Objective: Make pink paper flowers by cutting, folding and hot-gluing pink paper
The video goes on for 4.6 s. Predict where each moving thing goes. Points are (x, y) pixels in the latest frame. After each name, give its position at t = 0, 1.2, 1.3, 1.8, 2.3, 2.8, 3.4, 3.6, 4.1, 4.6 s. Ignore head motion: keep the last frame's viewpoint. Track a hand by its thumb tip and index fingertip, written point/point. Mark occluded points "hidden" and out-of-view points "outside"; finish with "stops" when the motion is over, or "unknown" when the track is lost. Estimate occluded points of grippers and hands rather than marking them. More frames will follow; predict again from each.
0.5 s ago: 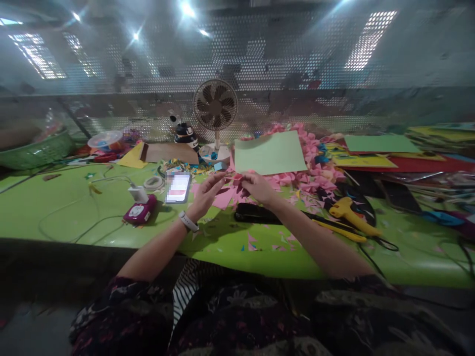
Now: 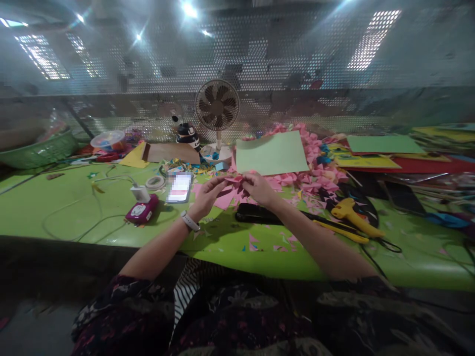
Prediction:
folded pink paper flower: (235, 180) (234, 182) (234, 182) (233, 185) (224, 178) stops
left hand: (228, 182)/(231, 179) (227, 183)/(231, 179) (227, 183)/(231, 179) (231, 188)/(233, 183) (225, 181)/(222, 185) stops

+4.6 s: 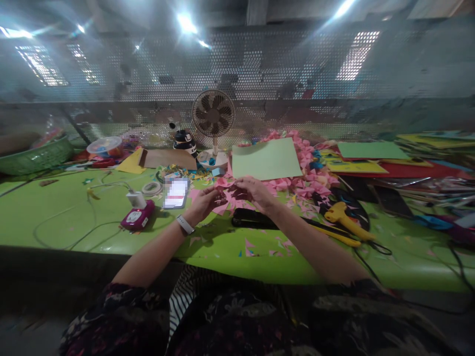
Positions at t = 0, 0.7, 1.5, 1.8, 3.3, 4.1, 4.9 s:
folded pink paper flower: (223, 184) (226, 188) (228, 191) (227, 192) (227, 192) (226, 193) (227, 187)
left hand: (223, 189)/(221, 192) (228, 192)/(226, 192) (227, 195)/(227, 192) (226, 196)/(227, 194) (225, 194)/(226, 198) (226, 197)/(221, 205) (222, 194)/(223, 201)
right hand: (234, 185)/(232, 187) (234, 191)/(233, 191) (234, 193)/(235, 193) (232, 197)/(230, 195) (231, 195)/(229, 201) (228, 197)/(227, 204) (230, 193)/(229, 199)

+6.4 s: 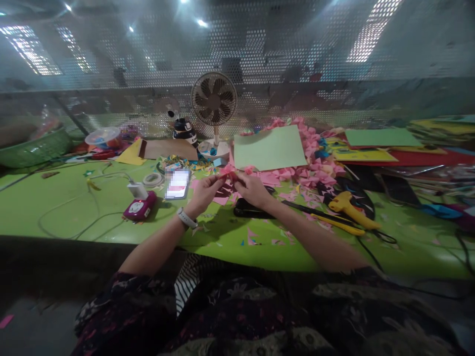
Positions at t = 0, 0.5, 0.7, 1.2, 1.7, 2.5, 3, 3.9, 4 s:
folded pink paper flower: (229, 173) (229, 178) stops

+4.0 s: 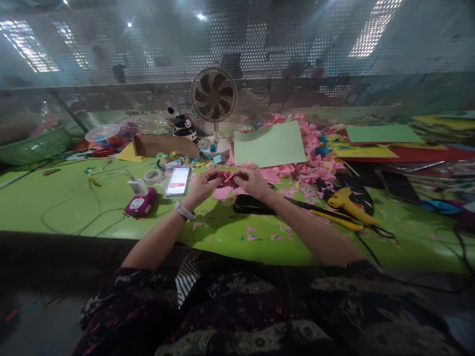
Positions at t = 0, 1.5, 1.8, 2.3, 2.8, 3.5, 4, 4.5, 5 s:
folded pink paper flower: (228, 176) (227, 173) (227, 174) (243, 168) (250, 171) (248, 168) stops
left hand: (227, 178)/(228, 176) (225, 179)/(227, 176) (228, 180)/(227, 176) (222, 180)/(218, 164) (219, 193)/(219, 188) (212, 179)/(211, 171) (210, 183)/(206, 176) (215, 187)/(209, 180) (224, 178)/(221, 180)
right hand: (232, 179)/(230, 181) (234, 177)/(232, 171) (235, 178)/(230, 177) (247, 171)/(247, 171) (254, 168)/(251, 168) (255, 165)/(254, 166) (257, 177)/(257, 179) (266, 170)/(266, 171) (265, 174)/(265, 175)

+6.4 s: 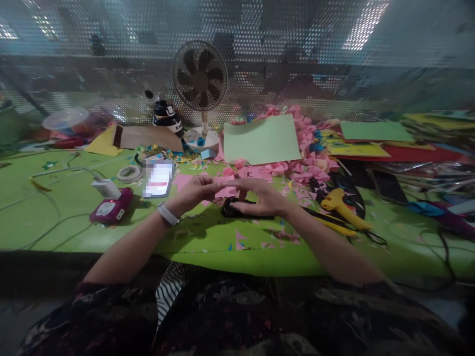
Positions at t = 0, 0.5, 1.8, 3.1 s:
small pink paper square: (221, 182) (225, 194) (221, 186) (208, 188)
left hand: (226, 187)/(218, 192) (225, 195)/(216, 200) (222, 183)/(217, 188) (208, 180)/(203, 185)
right hand: (234, 204)/(219, 185) (237, 200)/(225, 197) (231, 193)/(221, 189) (283, 174)/(284, 177)

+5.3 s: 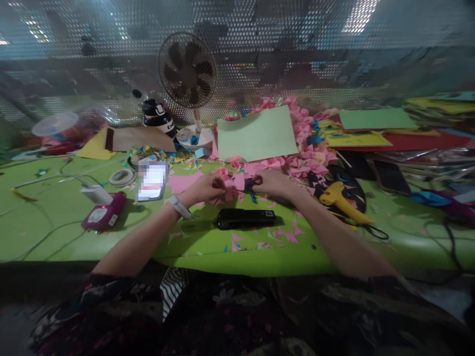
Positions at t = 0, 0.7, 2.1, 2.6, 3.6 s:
small pink paper square: (232, 183) (219, 178) (227, 174) (230, 177) (212, 162)
black-handled scissors: (250, 183) (253, 170) (246, 170) (242, 172) (247, 184)
left hand: (224, 193)/(223, 190) (220, 173)/(217, 168) (230, 178)/(229, 167) (235, 182)/(229, 185) (219, 166)/(218, 169)
right hand: (254, 188)/(257, 186) (256, 181)/(259, 176) (241, 185)/(249, 169) (241, 185)/(248, 171) (238, 195)/(243, 189)

